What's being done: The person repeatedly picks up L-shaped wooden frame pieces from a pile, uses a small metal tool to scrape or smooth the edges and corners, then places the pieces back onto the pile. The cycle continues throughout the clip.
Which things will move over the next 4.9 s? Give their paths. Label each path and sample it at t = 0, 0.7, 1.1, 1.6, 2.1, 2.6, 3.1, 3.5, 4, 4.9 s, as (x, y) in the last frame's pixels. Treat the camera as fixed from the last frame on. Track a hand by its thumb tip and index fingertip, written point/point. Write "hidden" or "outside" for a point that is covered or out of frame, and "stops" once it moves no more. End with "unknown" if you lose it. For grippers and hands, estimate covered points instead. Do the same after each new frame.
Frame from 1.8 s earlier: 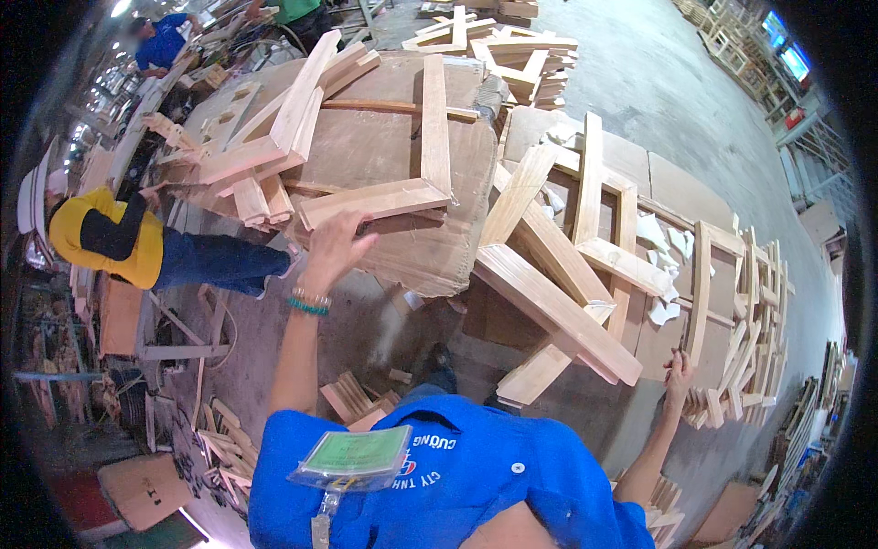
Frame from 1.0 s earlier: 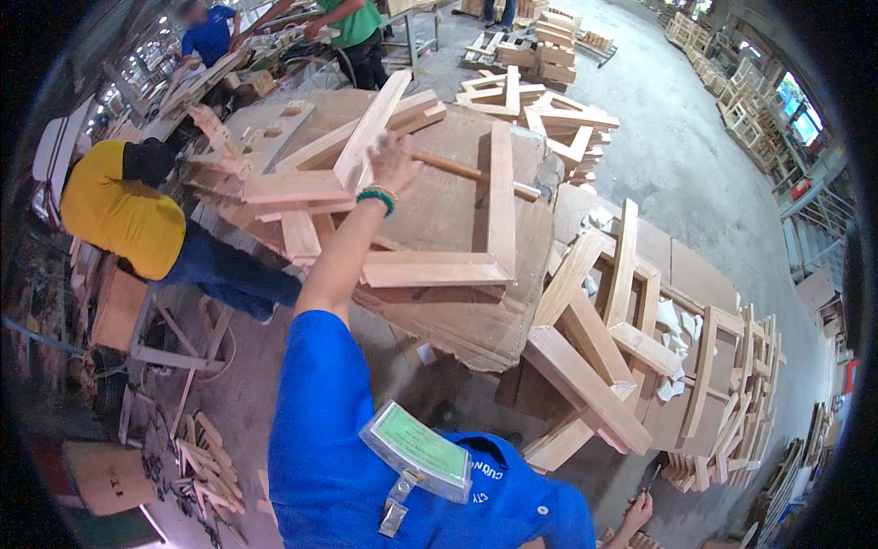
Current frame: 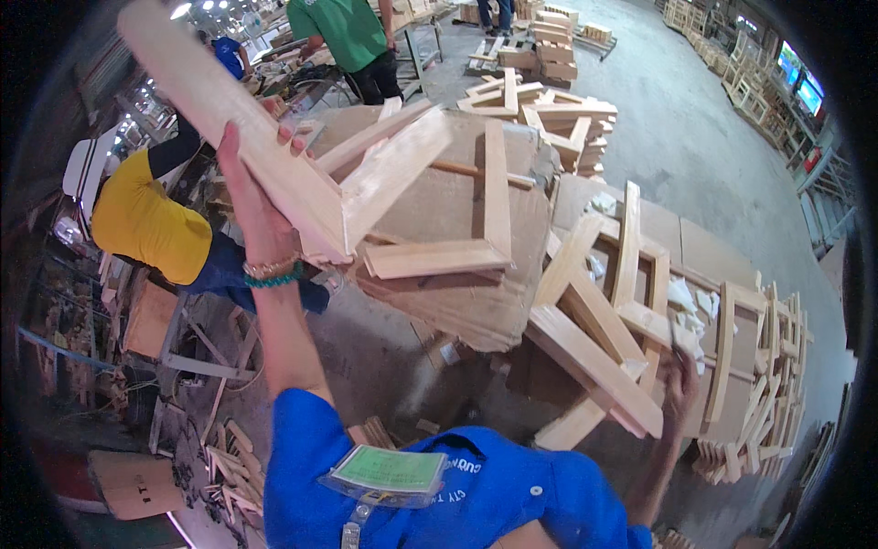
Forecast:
small metal scraper: (674, 336) (567, 407) (601, 404) (604, 395) (703, 390) (634, 340) (678, 404) (708, 422) (698, 448) hidden
L-shaped wooden frame piece: (268, 162) (473, 317) (494, 346) (506, 348) (560, 309) (521, 310) (532, 340) (644, 333) (617, 399) (704, 307)
left hand: (232, 128)/(276, 107) (410, 299)/(483, 247) (435, 328)/(504, 274) (454, 337)/(520, 285) (512, 327)/(528, 273) (531, 312)/(518, 300) (553, 330)/(521, 292) (630, 393)/(632, 339) (625, 421)/(645, 402) (606, 401)/(615, 366)
right hand: (675, 366)/(678, 349) (613, 419)/(601, 412) (637, 420)/(633, 412) (632, 419)/(630, 410) (703, 420)/(707, 403) (647, 376)/(648, 358) (669, 418)/(673, 397) (691, 423)/(685, 416) (704, 452)/(709, 436) (711, 335)/(688, 334)

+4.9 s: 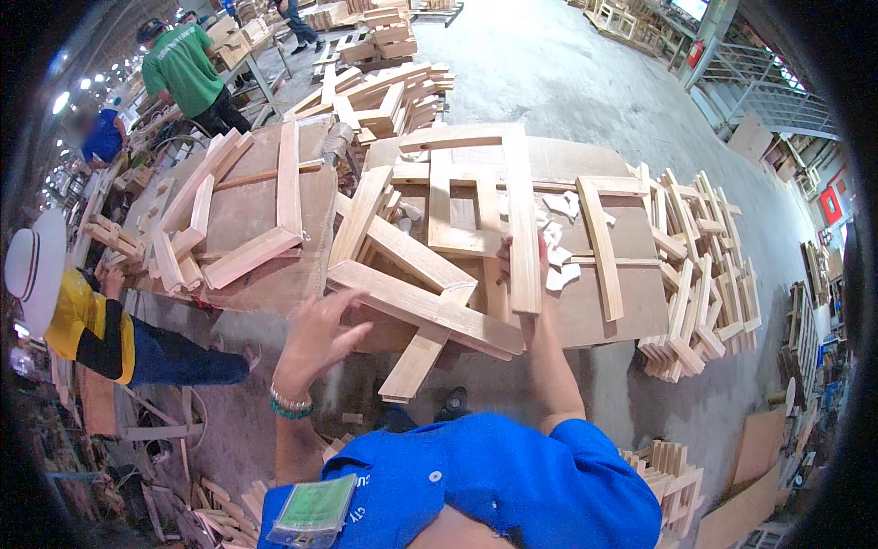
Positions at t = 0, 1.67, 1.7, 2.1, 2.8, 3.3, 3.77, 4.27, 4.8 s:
small metal scraper: hidden (521, 252) (521, 253) (500, 263) (455, 282) (433, 276) (388, 239) (270, 193) (333, 215)
L-shaped wooden frame piece: (521, 206) (493, 221) stops
L-shaped wooden frame piece: (188, 188) (188, 188) (188, 188) (188, 188) (188, 188) (168, 205) (209, 169) (305, 172) (301, 162)
left hand: (366, 329)/(362, 292) (259, 331)/(264, 339) (263, 333)/(267, 344) (253, 323)/(259, 328) (189, 264)/(183, 267) (164, 264)/(175, 262) (193, 273)/(217, 251) (275, 311)/(308, 295) (283, 324)/(312, 297)
right hand: (539, 230)/(506, 239) (508, 264)/(516, 272) (508, 266)/(515, 274) (456, 273)/(457, 268) (452, 295)/(454, 290) (436, 296)/(439, 292) (396, 264)/(396, 252) (310, 211)/(289, 196) (374, 238)/(354, 221)

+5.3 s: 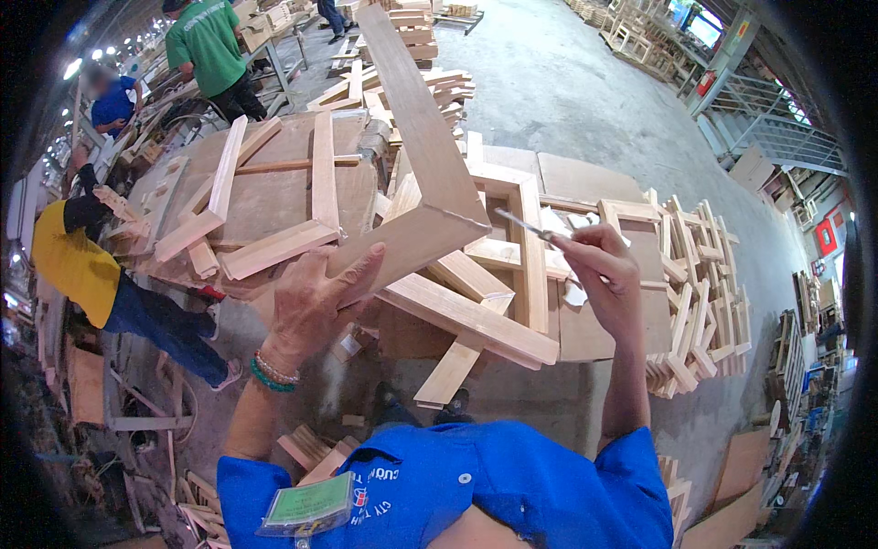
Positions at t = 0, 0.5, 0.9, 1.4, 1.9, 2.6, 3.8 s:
small metal scraper: (524, 225) (492, 253) (654, 277) (582, 190) (526, 124) (484, 167) (365, 167)
L-shaped wooden frame piece: (429, 144) (426, 167) (397, 135) (514, 178) (505, 170) (479, 208) (478, 195)
left hand: (362, 297)/(383, 247) (359, 318)/(377, 271) (312, 292)/(330, 266) (425, 285)/(459, 284) (358, 337)/(363, 315) (291, 416)/(294, 402) (278, 388)/(276, 380)
right hand: (570, 256)/(556, 236) (553, 264)/(526, 255) (624, 279)/(618, 262) (563, 185)/(536, 200) (512, 126)/(509, 140) (468, 174)/(491, 184) (362, 175)/(369, 178)

